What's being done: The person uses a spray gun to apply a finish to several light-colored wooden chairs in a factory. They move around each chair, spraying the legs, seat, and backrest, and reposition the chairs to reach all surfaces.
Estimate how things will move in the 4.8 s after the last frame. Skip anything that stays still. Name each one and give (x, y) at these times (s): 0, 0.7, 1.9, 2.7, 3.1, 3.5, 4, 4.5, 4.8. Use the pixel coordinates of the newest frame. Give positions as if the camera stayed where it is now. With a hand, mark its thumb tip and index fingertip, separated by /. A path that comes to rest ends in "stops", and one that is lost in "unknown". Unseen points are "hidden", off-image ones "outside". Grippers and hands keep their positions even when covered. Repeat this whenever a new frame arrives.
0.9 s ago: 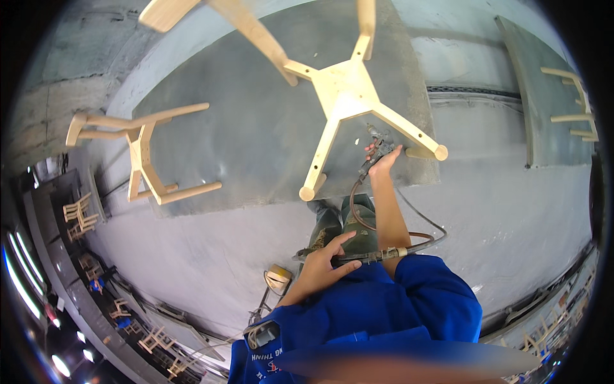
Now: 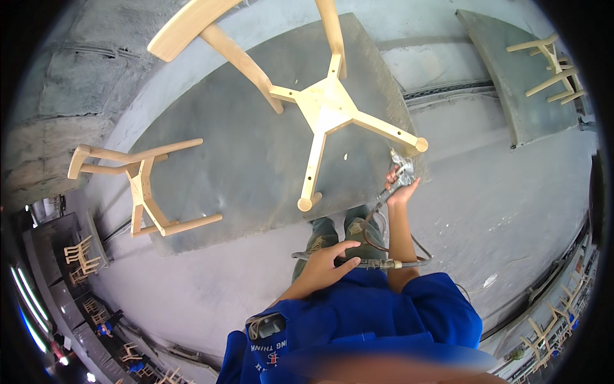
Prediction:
metal spray gun with hoses: (403, 172) (400, 183) hidden (544, 82) (474, 107) (483, 167) (461, 226) (439, 262) (487, 281)
left hand: (359, 263)/(357, 244) (281, 264)/(291, 261) (252, 241)/(268, 243) (324, 224)/(339, 225) (377, 231)/(388, 233) (377, 241)/(394, 243) (347, 299)/(367, 296) (381, 303)/(388, 304) (452, 287)/(444, 293)
right hand: (421, 178)/(397, 167) (434, 181)/(388, 164) unknown

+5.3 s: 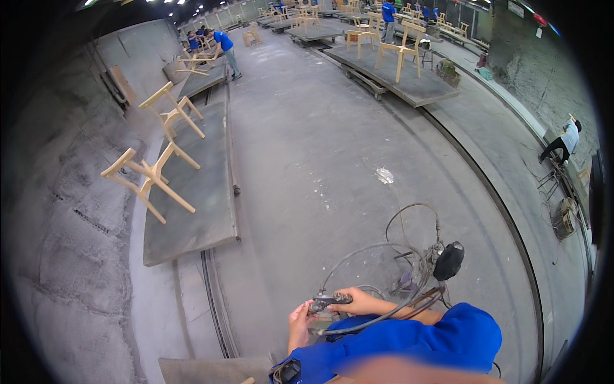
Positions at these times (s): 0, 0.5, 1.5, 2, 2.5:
metal spray gun with hoses: (327, 302) (288, 230) (249, 122) (222, 121) (209, 114)
left hand: (304, 303)/(314, 302) (272, 236)/(277, 238) (218, 173)/(221, 175) (149, 159)/(140, 174) (129, 165)/(124, 174)
right hand: (328, 309)/(332, 309) (282, 229)/(289, 232) (246, 123)/(248, 127) (222, 116)/(224, 126) (210, 105)/(209, 118)

